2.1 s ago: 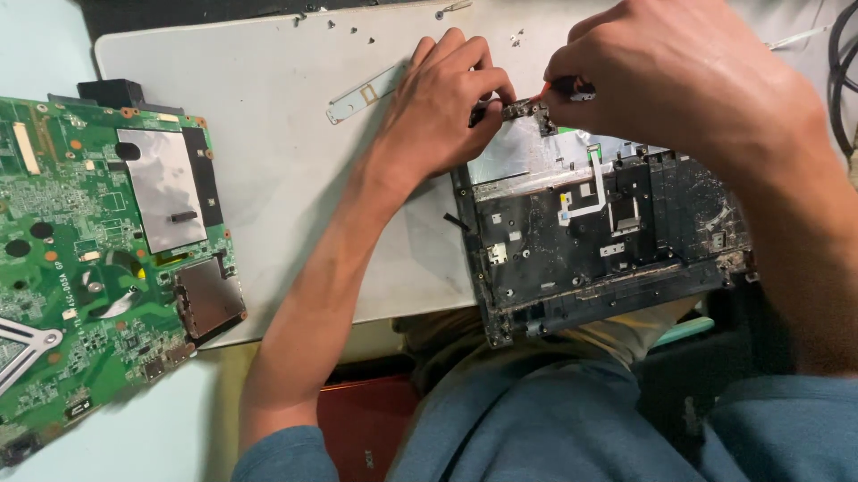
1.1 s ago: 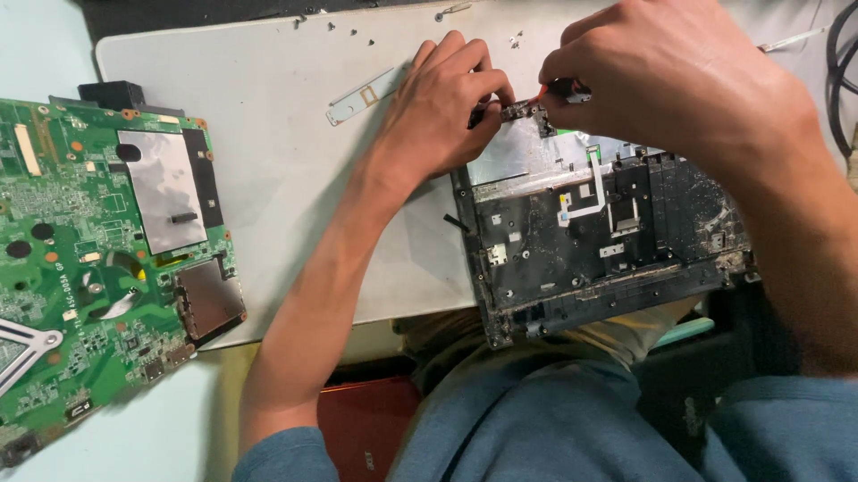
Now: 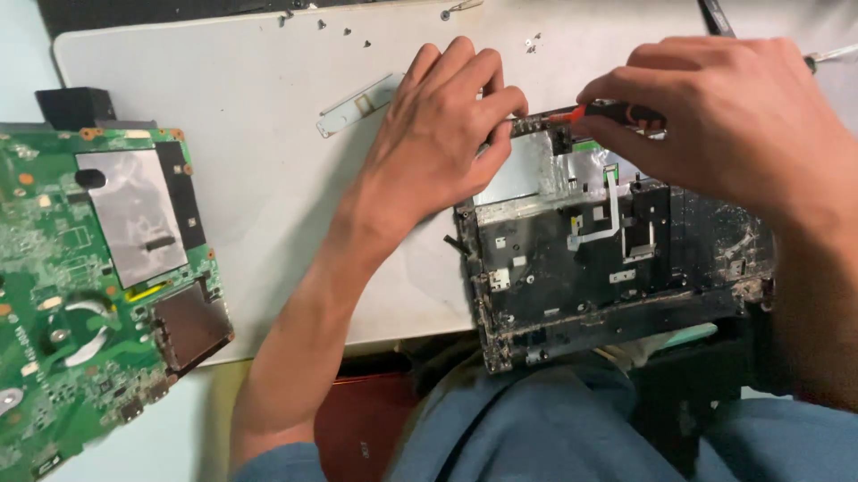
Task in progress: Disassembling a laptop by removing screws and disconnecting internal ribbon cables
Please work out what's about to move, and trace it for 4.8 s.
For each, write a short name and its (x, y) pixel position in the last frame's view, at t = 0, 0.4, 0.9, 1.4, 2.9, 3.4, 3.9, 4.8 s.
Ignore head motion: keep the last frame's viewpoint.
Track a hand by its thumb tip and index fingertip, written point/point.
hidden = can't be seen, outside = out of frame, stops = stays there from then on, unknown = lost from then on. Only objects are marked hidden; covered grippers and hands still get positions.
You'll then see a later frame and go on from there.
orange and black screwdriver: (610, 115) (632, 123) (622, 126) (594, 135) (592, 157) (600, 147) (602, 147) (610, 166)
small metal screwdriver bit: (539, 122) (557, 113) (553, 120) (547, 123) (544, 135) (547, 121) (551, 120) (558, 146)
small metal screwdriver bit: hidden hidden hidden (474, 92) (459, 89) (425, 127) (390, 164) (390, 164)
left hand: (501, 113)/(505, 115) (507, 114)/(508, 116) (498, 115)/(509, 112) (441, 73)/(470, 61) (470, 104)/(482, 131) (513, 113)/(503, 138) (515, 121)/(513, 123) (563, 152)/(544, 144)
right hand: (579, 125)/(598, 102) (597, 132)/(611, 104) (600, 126)/(604, 105) (590, 142)/(586, 103) (582, 156)/(583, 135) (594, 144)/(588, 131) (593, 143)/(588, 127) (584, 173)/(589, 142)

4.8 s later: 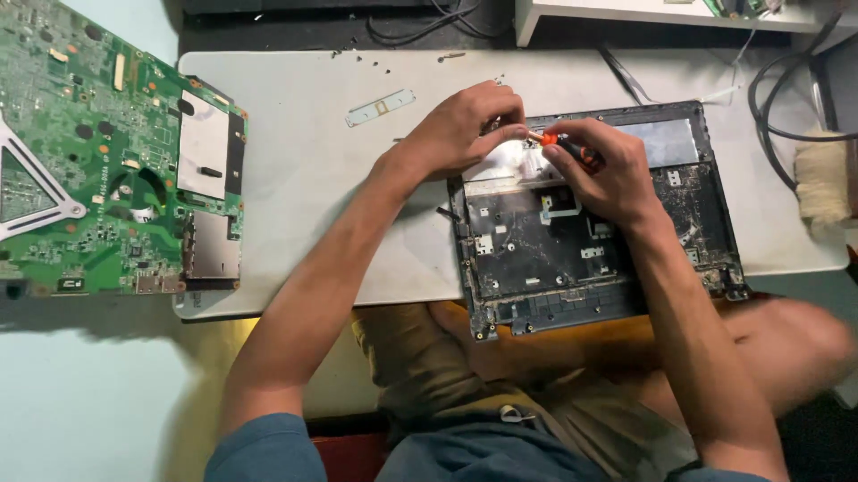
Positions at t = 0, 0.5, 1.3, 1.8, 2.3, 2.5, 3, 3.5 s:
orange and black screwdriver: (566, 146) (603, 136) outside outside outside outside stops
left hand: (529, 134)/(515, 133) (528, 123)/(533, 110) (477, 70)/(486, 40) (483, 71)/(488, 59) (475, 67)/(479, 53) (476, 66)/(480, 57) (475, 67)/(480, 65) (478, 64)/(480, 69)
right hand: (547, 152)/(548, 131) (567, 134)/(571, 119) outside outside outside outside outside outside

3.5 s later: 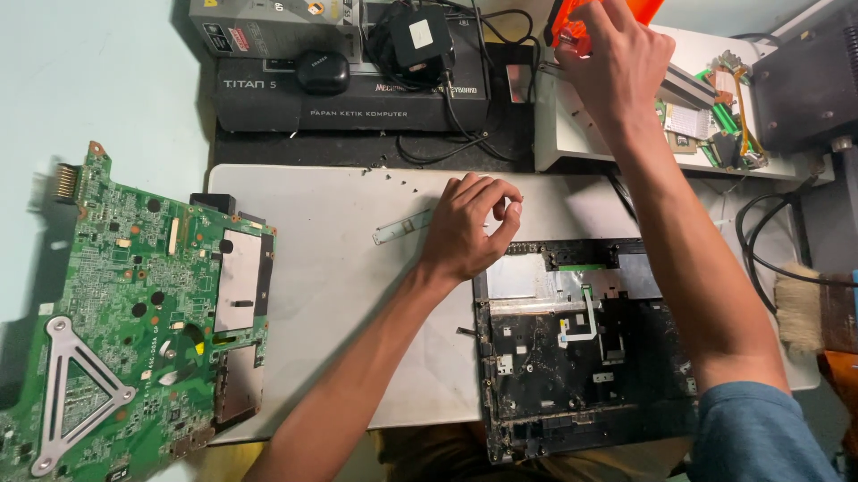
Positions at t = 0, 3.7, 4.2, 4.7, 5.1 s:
orange and black screwdriver: (579, 40) (613, 11) (653, 116) (599, 239) (583, 238)
left hand: (516, 206)/(517, 209) (520, 212)/(519, 212) (515, 205)/(516, 205) (444, 229)/(449, 228) (446, 255)/(447, 254)
right hand: (575, 46)/(582, 25) (614, 6)/(613, 1) (626, 124)/(645, 94) (600, 244)/(589, 229) (580, 241)/(573, 222)

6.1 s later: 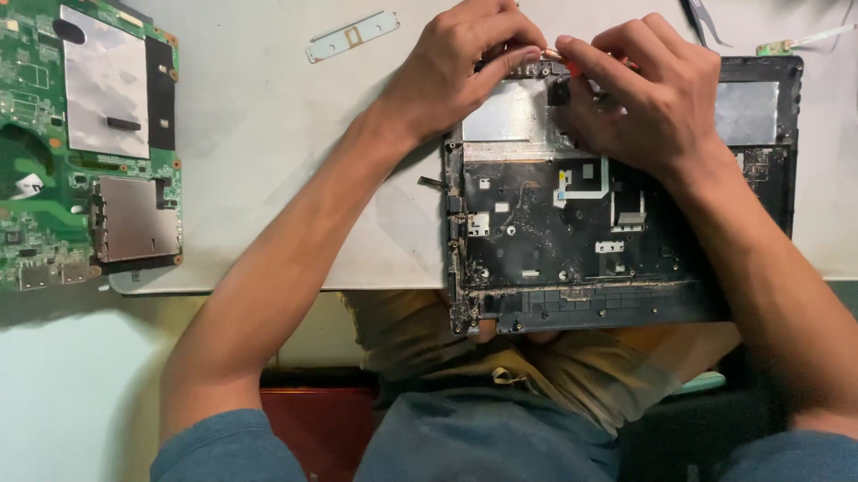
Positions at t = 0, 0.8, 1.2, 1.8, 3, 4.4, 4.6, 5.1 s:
orange and black screwdriver: (576, 70) (586, 90) (593, 86) (588, 78) (557, 90) (588, 88) (562, 81) (586, 85)
small metal screwdriver bit: (539, 52) (535, 71) (537, 75) (528, 70) (532, 87) (536, 78) stops
left hand: (542, 55)/(540, 49) (510, 71)/(517, 54) (506, 69)/(500, 57) (503, 69)/(498, 60) (499, 60)/(491, 60) (500, 58)/(492, 62) (500, 58)/(492, 61) (501, 65)/(493, 70)
right hand: (575, 64)/(559, 44) (593, 85)/(568, 65) (584, 85)/(566, 73) (544, 95)/(563, 76) (575, 108)/(556, 76) (563, 103)/(561, 73) (556, 104)/(556, 69) (568, 102)/(558, 68)

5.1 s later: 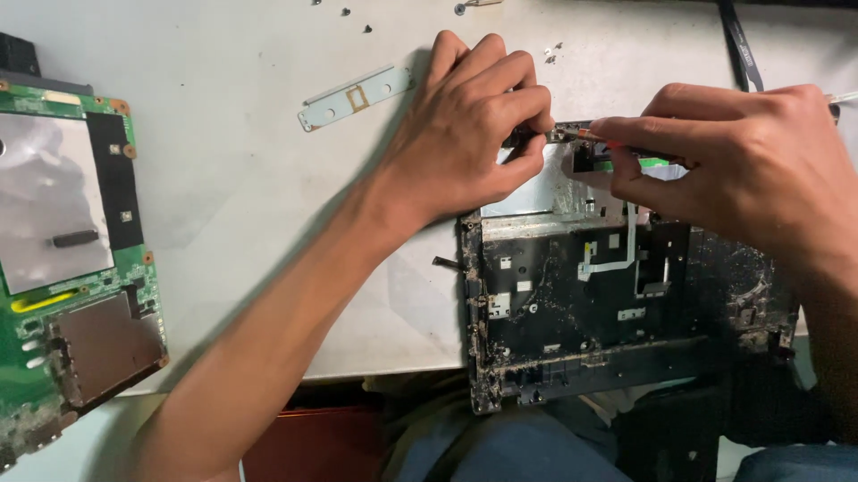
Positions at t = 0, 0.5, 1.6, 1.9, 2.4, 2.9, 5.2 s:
orange and black screwdriver: (627, 146) (637, 216) (604, 219) (599, 208) (600, 224) (594, 209) hidden
small metal screwdriver bit: (566, 131) (579, 184) (575, 175) (572, 165) (578, 177) (579, 170) hidden
left hand: (536, 127)/(528, 134) (545, 122)/(533, 127) (543, 119)/(534, 124) (544, 119)/(537, 122) (545, 118)/(534, 122) (542, 119)/(534, 124) (528, 118)/(522, 118)
right hand: (605, 161)/(596, 124) (612, 223)/(604, 190) (587, 209)/(580, 177) (587, 202)/(581, 172) stops

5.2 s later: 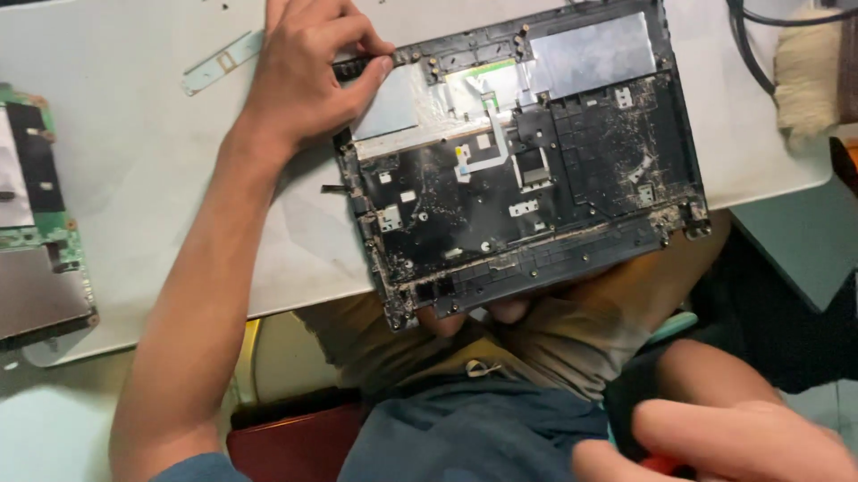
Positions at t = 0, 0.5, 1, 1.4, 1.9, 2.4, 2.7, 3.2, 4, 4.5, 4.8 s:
orange and black screwdriver: hidden hidden (577, 324) (528, 59) (490, 52) (627, 32) (703, 21) (693, 43) (706, 63) outside (557, 32)
black laptop palmrest chassis: (520, 161) (520, 161) (520, 161) (520, 161) (520, 161) (520, 161) (520, 161) (539, 165) (541, 167) (520, 162) (509, 155)
small metal screwdriver bit: hidden hidden (477, 328) (455, 72) (432, 62) (566, 13) outside (654, 1) (660, 21) (504, 29) (502, 49)
left hand: (389, 58)/(381, 58) (389, 65)/(380, 65) (390, 65)/(378, 65) (391, 67)/(383, 58) (374, 53)/(376, 62) (377, 46)/(372, 48) (379, 21)/(335, 53) (490, 129)/(498, 63) (367, 106)/(360, 92) (445, 59)/(445, 44) (440, 51)/(443, 43)

